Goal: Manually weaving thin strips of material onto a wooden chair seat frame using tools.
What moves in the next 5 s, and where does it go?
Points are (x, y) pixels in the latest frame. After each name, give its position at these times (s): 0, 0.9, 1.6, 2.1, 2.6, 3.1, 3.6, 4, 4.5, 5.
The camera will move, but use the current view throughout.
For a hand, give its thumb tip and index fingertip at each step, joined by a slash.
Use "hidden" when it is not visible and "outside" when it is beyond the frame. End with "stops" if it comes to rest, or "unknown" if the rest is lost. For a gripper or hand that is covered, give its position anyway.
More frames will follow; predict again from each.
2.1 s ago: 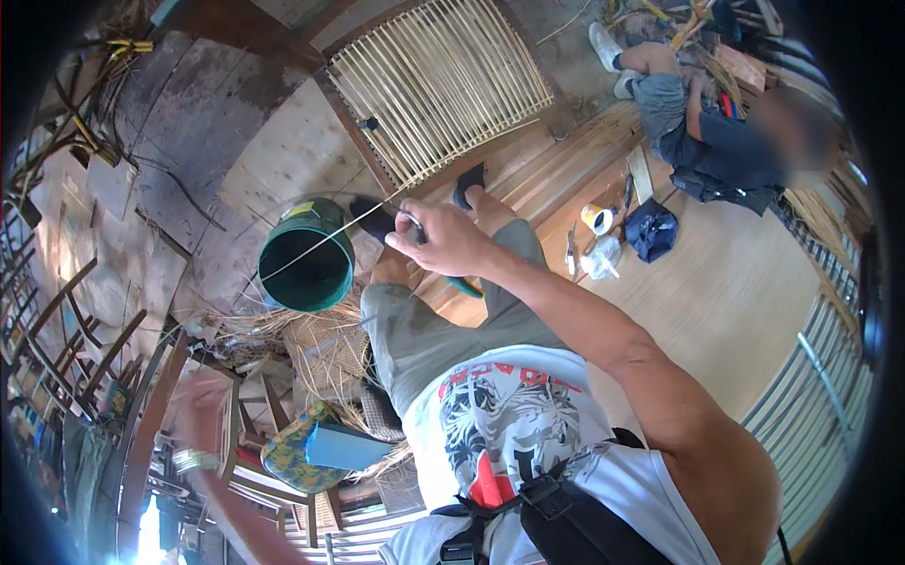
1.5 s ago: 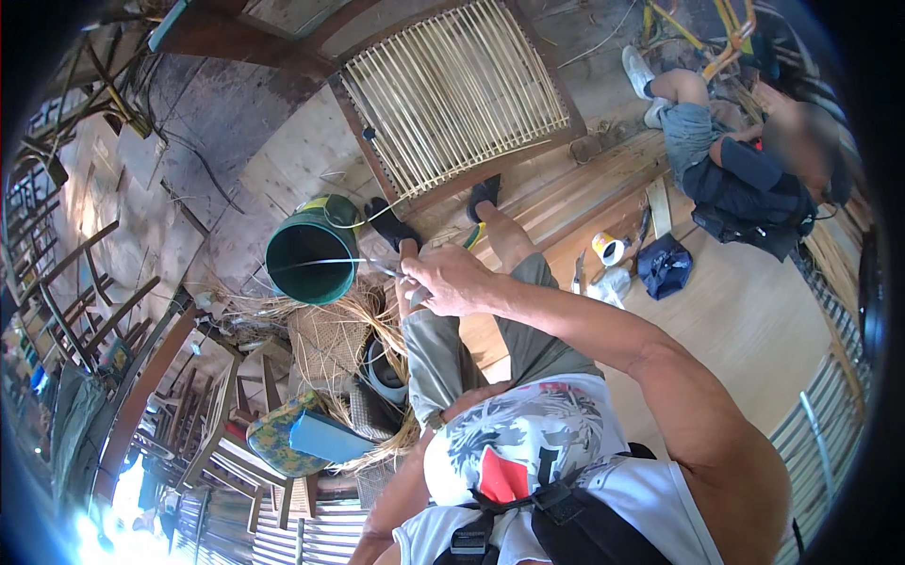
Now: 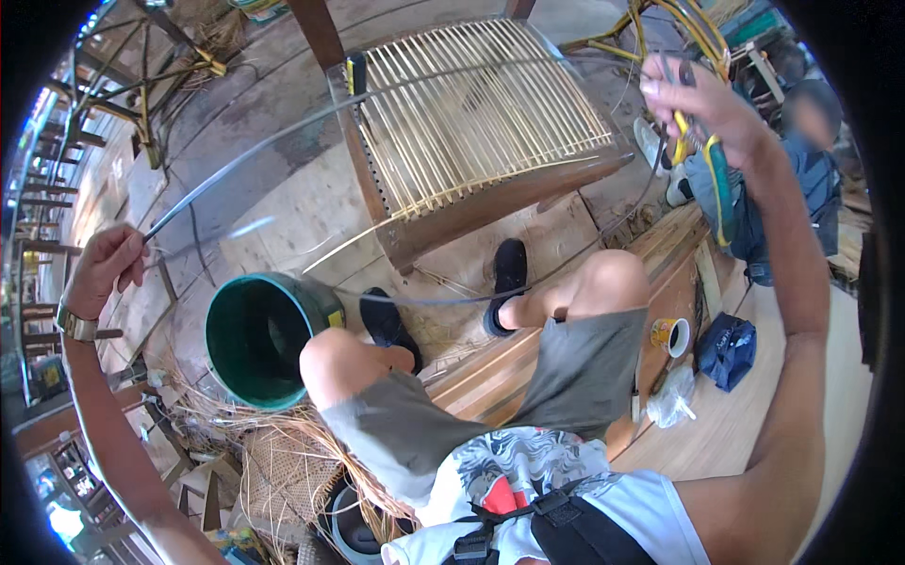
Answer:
long dark brown weaving strip: (382, 90) (437, 370) (393, 402) (373, 405) (383, 396) (299, 434) (312, 443) (321, 431) (331, 431) (302, 436)
snips with yellow and green handles: (697, 145) (487, 415) (616, 413) (654, 346) (665, 293) (379, 433) (411, 441) (441, 424) (458, 402) (403, 429)
left hand: (129, 237)/(131, 259) (437, 405)/(458, 376) (222, 383)/(232, 379) (205, 423)/(203, 411) (221, 433)/(214, 423) (264, 439)/(260, 425) (261, 453)/(239, 435) (256, 447)/(243, 426) (259, 454)/(248, 433) (253, 450)/(246, 435)
right hand: (645, 90)/(655, 99) (452, 403)/(462, 392) (581, 386)/(589, 383) (651, 291)/(654, 297) (635, 243)/(639, 241) (312, 422)/(306, 401) (361, 435)/(370, 427) (395, 419)/(405, 411) (410, 399)/(418, 390) (349, 428)/(355, 421)

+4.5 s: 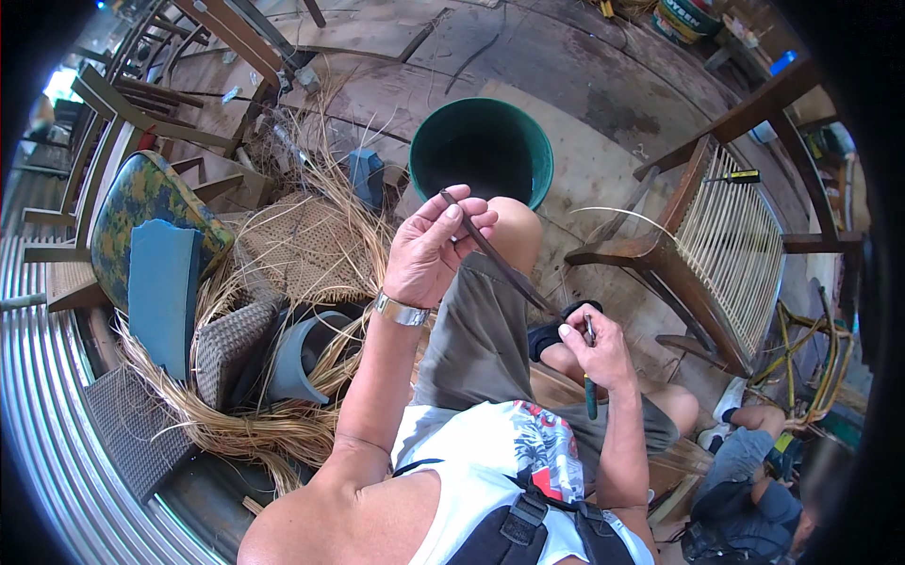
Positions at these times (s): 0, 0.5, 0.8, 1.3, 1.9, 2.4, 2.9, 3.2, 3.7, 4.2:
long dark brown weaving strip: (512, 275) (517, 250) (528, 268) (570, 253) (586, 267) (554, 301) (626, 230) (640, 221) (659, 236) (654, 349)
snips with yellow and green handles: (590, 367) (568, 338) (648, 367) (691, 418) (684, 476) (672, 502) (646, 470) (641, 473) (644, 486) (651, 468)
left hand: (452, 209)/(466, 188) (471, 202)/(482, 189) (321, 119)/(334, 114) (306, 16)/(320, 13) (359, 9)/(368, 8) (345, 49)/(355, 49) outside outside outside (577, 100)/(573, 88)
right hand: (567, 329)/(574, 330) (548, 290)/(548, 292) (630, 358)/(630, 355) (680, 405)/(684, 398) (698, 438)/(689, 445) (696, 467)/(683, 475) (679, 435)/(672, 444) (673, 443)/(667, 450) (679, 456)/(673, 465) (675, 439)/(668, 447)

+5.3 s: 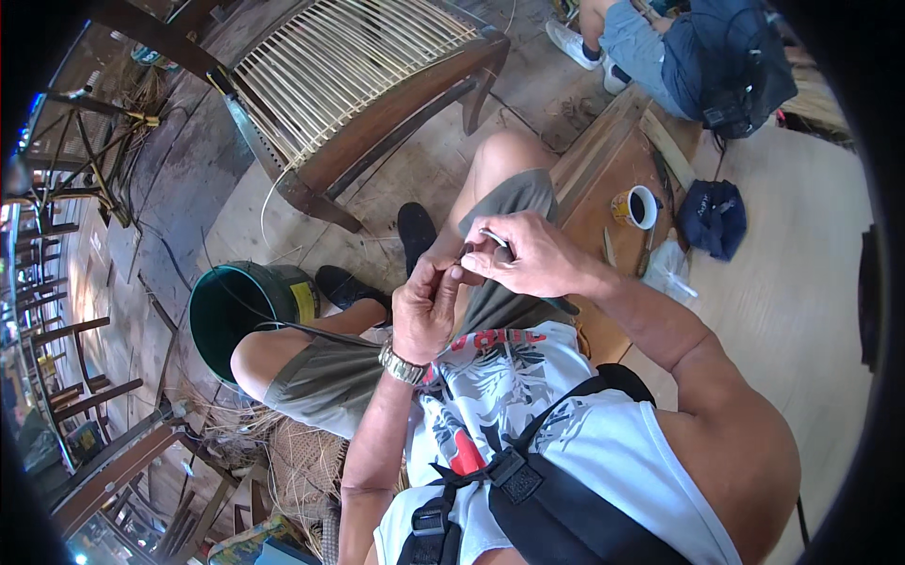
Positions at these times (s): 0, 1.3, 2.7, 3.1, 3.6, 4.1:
long dark brown weaving strip: (332, 335) (352, 305) (310, 312) (314, 312) (322, 310) (323, 306)
snips with yellow and green handles: (518, 264) (508, 267) (452, 295) (465, 279) (469, 283) (473, 283)
left hand: (458, 271)/(463, 268) (428, 269)/(430, 258) (369, 291)/(380, 292) (369, 290)/(380, 291) (376, 286)/(386, 292) (383, 285)/(392, 290)
right hand: (473, 264)/(480, 250) (456, 255)/(466, 265) (453, 317)/(443, 301) (442, 292)/(459, 293) (443, 301)/(470, 293) (444, 303)/(473, 289)

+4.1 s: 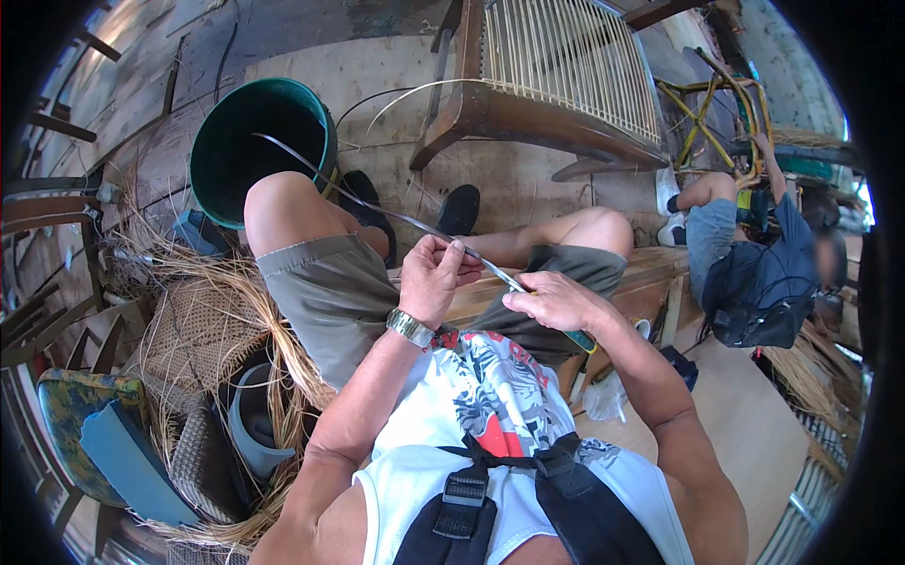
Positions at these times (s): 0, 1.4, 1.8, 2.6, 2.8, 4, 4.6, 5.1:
long dark brown weaving strip: (382, 210) (392, 203) (394, 200) (395, 200) (396, 200) (399, 220) (408, 249) (399, 229)
snips with yellow and green handles: (534, 301) (533, 308) (535, 309) (533, 311) (534, 313) (541, 274) (529, 282) (554, 263)
left hand: (459, 241)/(459, 251) (470, 248)/(469, 255) (472, 250)/(471, 257) (479, 259)/(479, 262) (480, 258)/(478, 263) (466, 261)/(475, 263) (473, 267)/(488, 279) (496, 263)/(499, 251)
right hand: (506, 299)/(522, 304) (514, 308)/(531, 320) (518, 312)/(535, 321) (519, 316)/(532, 323) (519, 316)/(532, 324) (519, 287)/(511, 266) (504, 276)/(511, 266) (524, 261)/(528, 253)

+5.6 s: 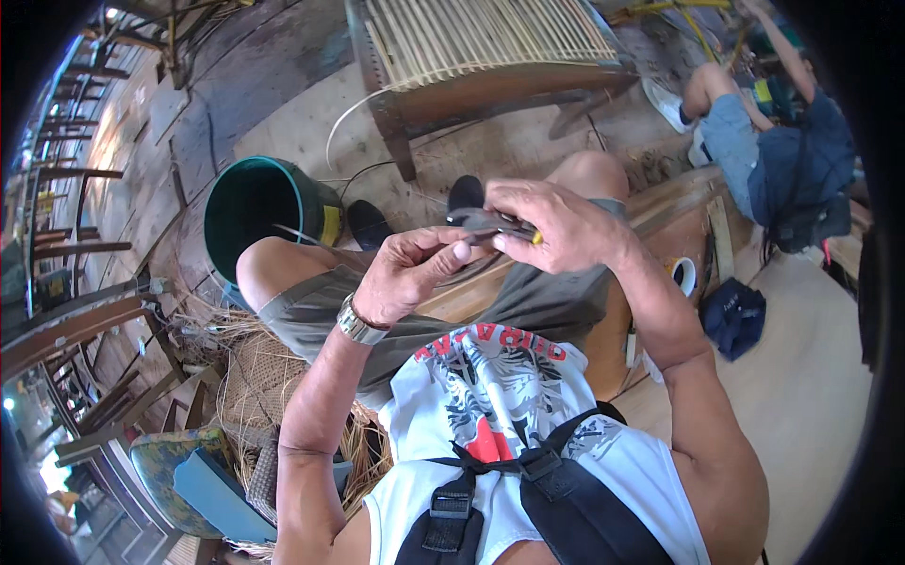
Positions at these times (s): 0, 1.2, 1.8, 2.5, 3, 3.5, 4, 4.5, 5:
long dark brown weaving strip: (339, 253) (230, 201) (440, 220) (255, 81) (340, 125) (327, 248) (362, 247) (402, 243) (441, 188)
snips with yellow and green handles: (506, 226) (598, 362) (598, 362) (598, 362) hidden hidden hidden hidden hidden
yellow and black screwdriver: hidden hidden hidden outside outside outside (540, 205) (533, 274) (527, 265)
left hand: (468, 252)/(479, 243) (100, 192)/(123, 165) (401, 218)/(419, 221) (159, 104)/(168, 95) (297, 112)/(309, 108) (385, 248)/(399, 250) (436, 250)/(451, 244) (478, 275)/(487, 270) (303, 53)/(323, 68)
right hand: (508, 243)/(504, 215) (617, 350)/(631, 340) (672, 343)/(674, 340) outside outside outside (541, 174)/(531, 189) (510, 251)/(500, 268) (512, 245)/(518, 250)

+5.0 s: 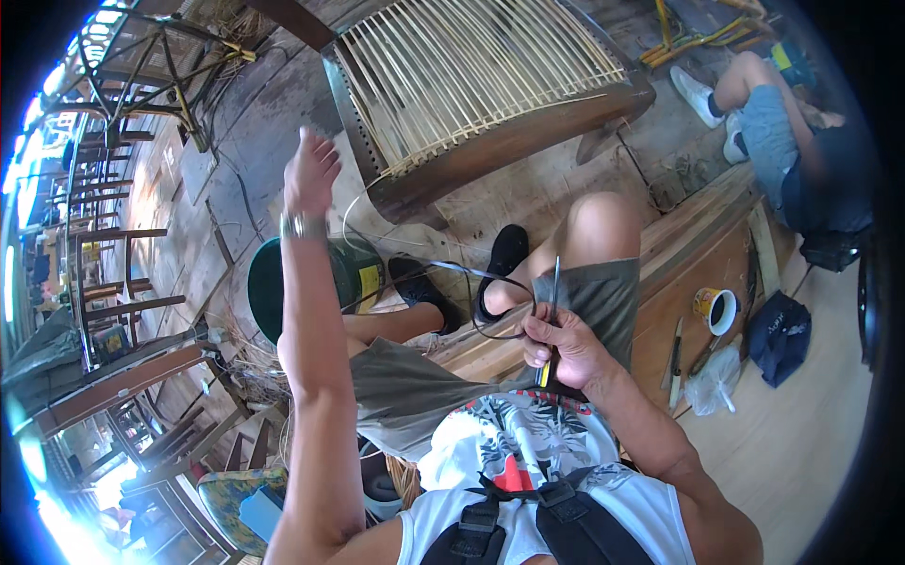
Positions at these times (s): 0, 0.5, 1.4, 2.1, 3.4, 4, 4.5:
long dark brown weaving strip: (460, 270) (468, 275) (413, 350) (414, 338) (415, 329) (436, 329) (438, 325)
yellow and black screwdriver: (549, 339) (549, 322) (556, 360) (565, 392) (564, 392) (581, 393) (580, 388)
left hand: (307, 131)/(333, 138) (376, 211)/(390, 207) (506, 354)/(518, 346) (508, 351)/(519, 333) (511, 356)/(516, 341) (521, 360)/(533, 349) (521, 358)/(533, 344)
right hand: (533, 322)/(539, 325) (525, 297)/(532, 303) (542, 329)/(534, 332) (538, 372)/(522, 347) (539, 368)/(524, 347) (545, 368)/(536, 367) (543, 363)/(534, 357)

